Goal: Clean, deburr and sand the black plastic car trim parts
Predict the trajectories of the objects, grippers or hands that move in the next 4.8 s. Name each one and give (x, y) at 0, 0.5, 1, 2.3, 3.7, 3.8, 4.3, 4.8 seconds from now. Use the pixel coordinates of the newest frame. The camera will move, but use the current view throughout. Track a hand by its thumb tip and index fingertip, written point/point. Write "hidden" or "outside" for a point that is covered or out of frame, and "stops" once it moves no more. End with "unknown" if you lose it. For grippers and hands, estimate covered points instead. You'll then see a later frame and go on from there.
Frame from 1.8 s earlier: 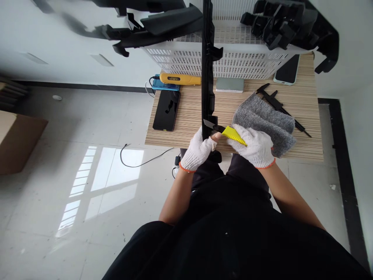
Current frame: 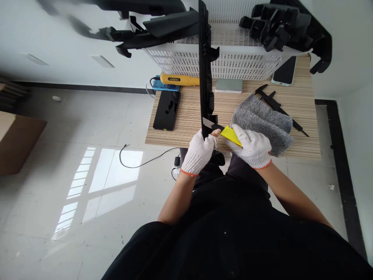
long black plastic trim part: (206, 76) (205, 77) (203, 75) (211, 75) (206, 76) (206, 76) (206, 73) (210, 68)
yellow utility knife: (228, 133) (229, 132) (229, 131) (231, 126) (225, 129) (224, 129) (227, 129) (229, 124)
left hand: (217, 131)/(215, 139) (222, 130)/(215, 137) (220, 128)/(213, 136) (214, 127)/(209, 138) (214, 122)/(205, 138) (215, 121)/(205, 138) (215, 119)/(208, 138) (209, 134)/(211, 126)
right hand: (227, 139)/(231, 124) (228, 138)/(232, 123) (225, 138)/(232, 122) (231, 131)/(228, 124) (224, 135)/(223, 130) (223, 136)/(224, 131) (223, 139)/(226, 130) (227, 131)/(227, 128)

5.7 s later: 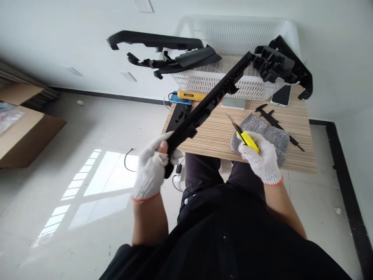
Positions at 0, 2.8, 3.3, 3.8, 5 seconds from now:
long black plastic trim part: (207, 107) hidden (225, 104) (225, 102) (223, 94)
yellow utility knife: hidden (252, 127) (252, 127) (252, 127) (234, 140)

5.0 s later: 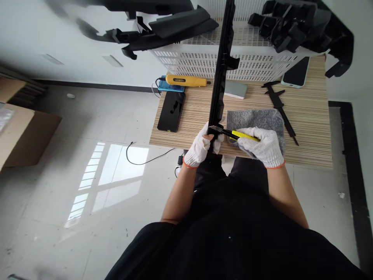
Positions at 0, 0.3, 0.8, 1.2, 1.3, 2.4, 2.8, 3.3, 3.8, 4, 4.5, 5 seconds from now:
long black plastic trim part: (221, 75) (219, 76) (218, 77) (218, 77) (218, 77) (217, 78) (217, 78) (215, 77) (214, 78) stops
left hand: (218, 130)/(221, 119) (216, 130)/(222, 119) (218, 130)/(222, 120) (219, 130)/(222, 120) (218, 131)/(221, 120) (220, 127)/(223, 124) (224, 125)/(215, 139) (223, 124)/(216, 137) (223, 126)/(216, 136) (223, 125)/(217, 137) (225, 125)/(217, 137) (225, 127)/(214, 138)

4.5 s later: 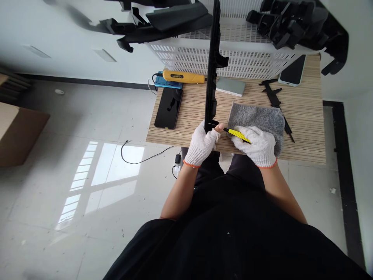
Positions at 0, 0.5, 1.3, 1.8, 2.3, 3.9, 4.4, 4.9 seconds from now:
long black plastic trim part: (212, 73) (212, 74) (215, 74) (213, 77) (210, 81) (199, 82) (197, 80) (195, 79)
yellow utility knife: (233, 132) (234, 133) (232, 133) (259, 129) (272, 120) (275, 112) stops
grey cloth: (257, 121) (257, 121) (257, 121) (263, 118) (254, 149) (226, 124) (233, 113) (233, 113)
left hand: (224, 122)/(216, 134) (224, 123)/(213, 135) (225, 125)/(215, 136) (223, 124)/(213, 136) (210, 118)/(216, 129) (204, 117)/(212, 129) unknown
right hand: (234, 134)/(235, 128) (234, 136)/(233, 129) (232, 136)/(234, 129) (252, 131)/(256, 121) (267, 129)/(273, 108) (216, 95)/(223, 100) unknown

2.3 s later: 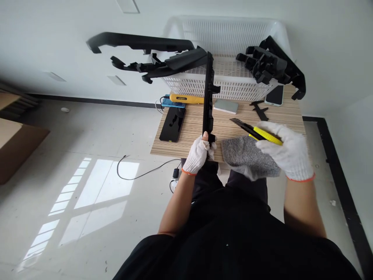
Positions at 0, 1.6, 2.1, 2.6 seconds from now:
long black plastic trim part: (209, 103) (200, 104) (199, 102) (197, 101)
grey cloth: (248, 156) (223, 136) (229, 127) (229, 127)
right hand: (256, 139)/(260, 123) (214, 113)/(219, 117) unknown

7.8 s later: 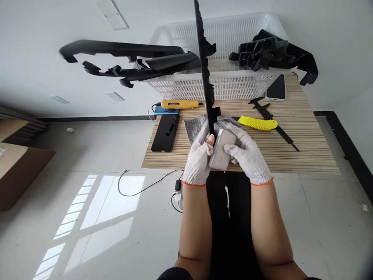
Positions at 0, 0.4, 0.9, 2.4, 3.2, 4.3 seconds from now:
grey-white sanding block: (222, 149) (225, 144) (221, 154) (226, 156) (230, 143) (230, 145)
right hand: (228, 138)/(233, 120) (228, 139)/(232, 121) (229, 143)/(232, 123) (230, 149)/(229, 132) (232, 147)/(233, 132) (234, 143)/(234, 138)

